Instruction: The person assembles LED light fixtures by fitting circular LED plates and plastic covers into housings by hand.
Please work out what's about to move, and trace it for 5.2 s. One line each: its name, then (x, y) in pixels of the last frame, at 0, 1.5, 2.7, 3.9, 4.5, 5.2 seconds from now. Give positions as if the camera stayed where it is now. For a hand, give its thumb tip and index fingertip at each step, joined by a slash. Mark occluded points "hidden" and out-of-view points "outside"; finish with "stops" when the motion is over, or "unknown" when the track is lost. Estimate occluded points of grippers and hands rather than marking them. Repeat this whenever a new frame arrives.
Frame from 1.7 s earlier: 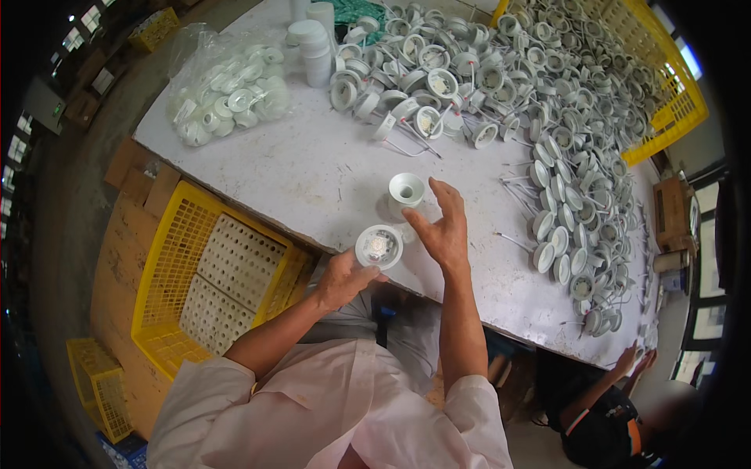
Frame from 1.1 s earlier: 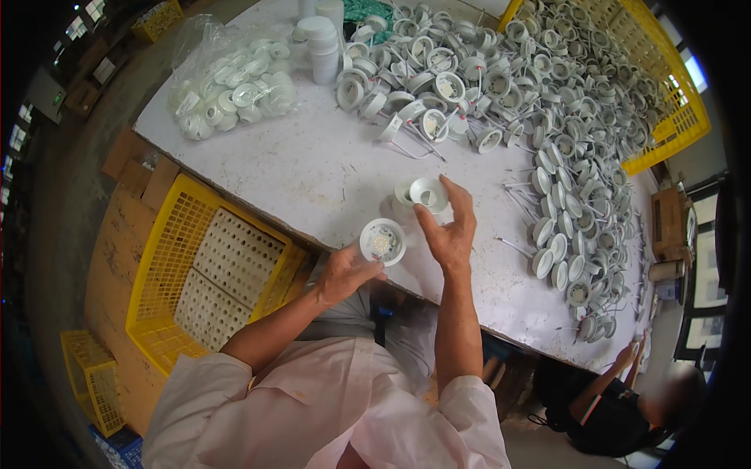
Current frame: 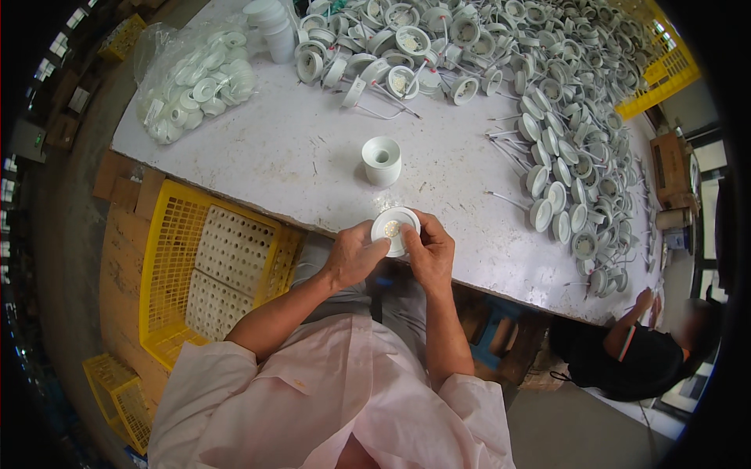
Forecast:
white round LED housing with wire: (395, 231) (442, 246) (563, 260) stops
white plastic reflector cone: (395, 230) (442, 245) (562, 260) stops
white round LED housing with wire: hidden hidden hidden (491, 180) (481, 227) (468, 238)
left hand: (383, 242)/(389, 230) (424, 253)/(420, 252) (424, 259)/(429, 252) (405, 256)/(409, 243) (471, 248)/(479, 227) (456, 264)/(462, 243)
right hand: (404, 230)/(404, 215) (424, 262)/(458, 226) (565, 271)/(575, 272) (469, 185)/(512, 167) (453, 247)/(508, 211) (483, 242)/(480, 227)

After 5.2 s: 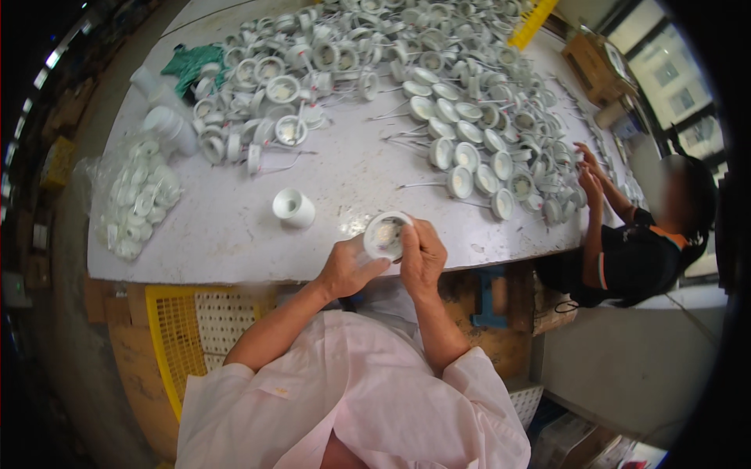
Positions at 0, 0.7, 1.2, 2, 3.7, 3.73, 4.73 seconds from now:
white round LED housing with wire: (388, 236) (375, 225) (293, 256) (298, 253) (317, 247) (317, 247) (328, 251)
white plastic reflector cone: (287, 204) (287, 204) (287, 204) (299, 192) (355, 235) (356, 234) (327, 252)
left hand: (386, 262)/(387, 242) (366, 242)/(369, 236) (298, 276)/(303, 263) (297, 272)/(303, 263) (324, 250)/(326, 242) (324, 250)/(326, 242) (311, 249)/(326, 250)
right hand: (402, 233)/(395, 222) (386, 231)/(386, 213) (304, 222)/(309, 185) (296, 203)/(301, 173) (347, 257)/(354, 214) (348, 257)/(355, 214) (326, 273)/(325, 229)

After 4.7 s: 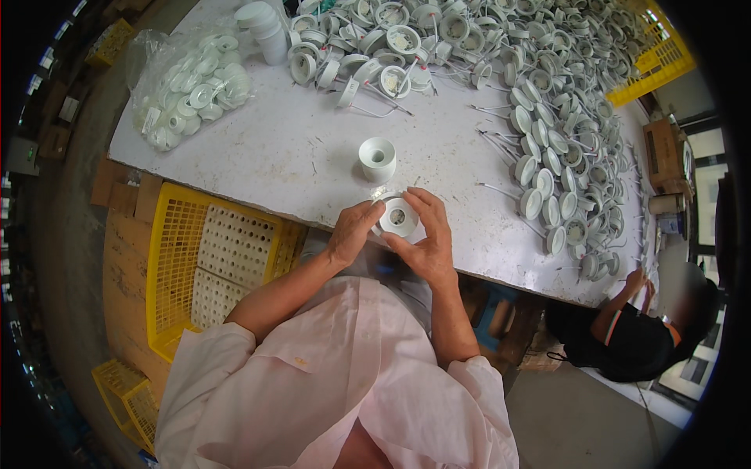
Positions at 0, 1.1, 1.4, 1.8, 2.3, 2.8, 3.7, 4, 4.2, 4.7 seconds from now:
white round LED housing with wire: (391, 215) (394, 220) (401, 219) (409, 215) (492, 238) (531, 233) (539, 233) stops
white plastic reflector cone: (398, 217) (394, 220) (401, 219) (409, 215) (492, 238) (533, 233) (540, 233) stops
left hand: (376, 206)/(388, 213) (382, 225)/(388, 215) (392, 229)/(394, 218) (400, 230)/(403, 223) (443, 242)/(442, 230) (428, 239)/(433, 233) (397, 229)/(403, 214) stops
right hand: (386, 237)/(407, 194) (401, 217)/(404, 206) (407, 218)/(412, 205) (410, 237)/(436, 200) (475, 250)/(498, 234) (521, 237)/(537, 242) (516, 115)/(524, 110) (508, 88)/(519, 84) (501, 81)/(510, 78) (519, 80)/(527, 77)

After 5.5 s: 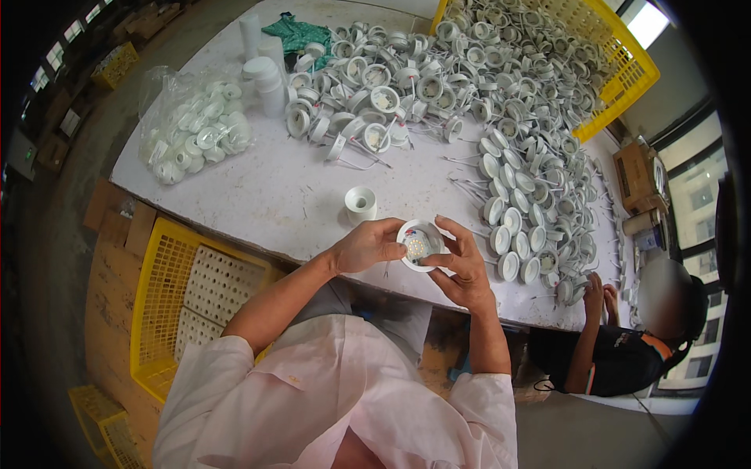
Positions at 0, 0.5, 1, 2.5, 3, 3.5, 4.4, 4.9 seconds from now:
white round LED housing with wire: (419, 244) (399, 245) (394, 252) (345, 240) (347, 234) (359, 244) (373, 251) (407, 239)
white plastic reflector cone: (360, 199) (360, 199) (360, 199) (368, 199) (359, 236) (361, 245) (374, 252) (407, 240)
left hand: (406, 250)/(417, 227) (393, 261)/(387, 231) (388, 270)/(393, 262) (341, 257)/(347, 256) (348, 252)/(356, 252) (353, 254)/(359, 252) (365, 258)/(369, 258) (396, 250)/(392, 252)
right hand: (431, 271)/(424, 259) (415, 244)/(410, 227) (412, 241)/(409, 224) (364, 208)/(380, 186) (363, 253)/(369, 221) (374, 246)/(376, 225) (382, 255)/(389, 235) (399, 265)/(413, 225)

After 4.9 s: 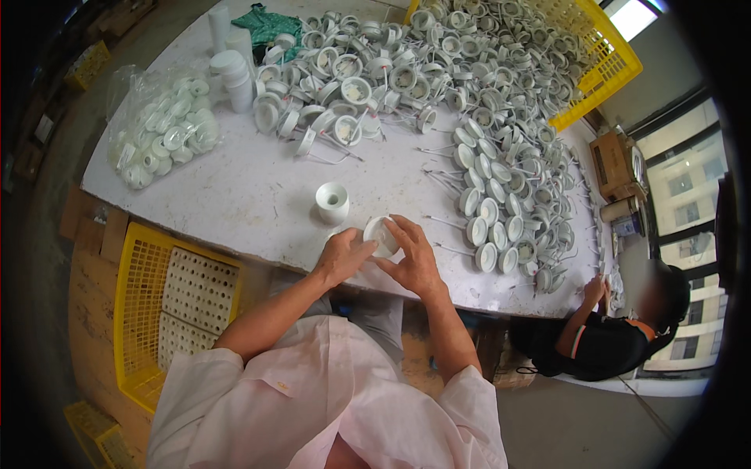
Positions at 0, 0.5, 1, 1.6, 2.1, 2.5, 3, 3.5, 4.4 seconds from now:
white round LED housing with wire: (381, 236) (395, 220) (405, 191) (445, 126) (446, 124) (456, 125) (464, 124) stops
white plastic reflector cone: (381, 236) (396, 218) (407, 190) (447, 125) (447, 123) (457, 125) (465, 123) stops
white round LED housing with wire: (426, 118) (430, 119) (445, 114) (565, 241) (560, 282) (554, 275) (551, 259) (486, 246) (388, 242)
left hand: (371, 245)/(367, 248) (385, 223)/(383, 226) (400, 196)/(396, 202) (447, 129)/(433, 133) (446, 120)/(436, 122) (458, 124)/(450, 124) (465, 125)/(454, 119) (467, 271)/(469, 249) (381, 263)/(387, 246)
right hand: (374, 261)/(387, 220) (420, 139)/(442, 111) (433, 130)/(452, 103) (535, 252)/(573, 243) (531, 302)/(567, 294) (527, 297)/(561, 287) (518, 279)/(556, 270) (456, 268)/(491, 226) (395, 248)/(394, 235)

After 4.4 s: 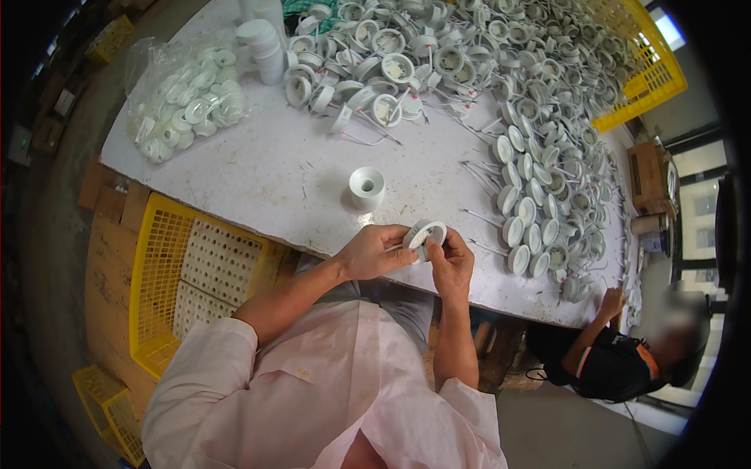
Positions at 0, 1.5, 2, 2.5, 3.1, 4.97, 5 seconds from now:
white round LED housing with wire: (425, 239) (350, 217) (352, 220) (386, 228) (390, 237) (491, 120) (490, 120)
white plastic reflector cone: (366, 183) (374, 177) (405, 192) (386, 228) (390, 237) (491, 120) (490, 120)
left hand: (414, 258)/(421, 239) (338, 231)/(349, 224) (341, 234)/(352, 225) (374, 238)/(383, 233) (376, 242)/(380, 235) (484, 127)/(472, 128) (484, 127)/(472, 128)
right hand: (429, 241)/(429, 227) (369, 198)/(384, 161) (399, 211)/(414, 177) (380, 254)/(398, 205) (398, 237)/(399, 224) (447, 267)/(454, 257) (447, 267)/(454, 257)

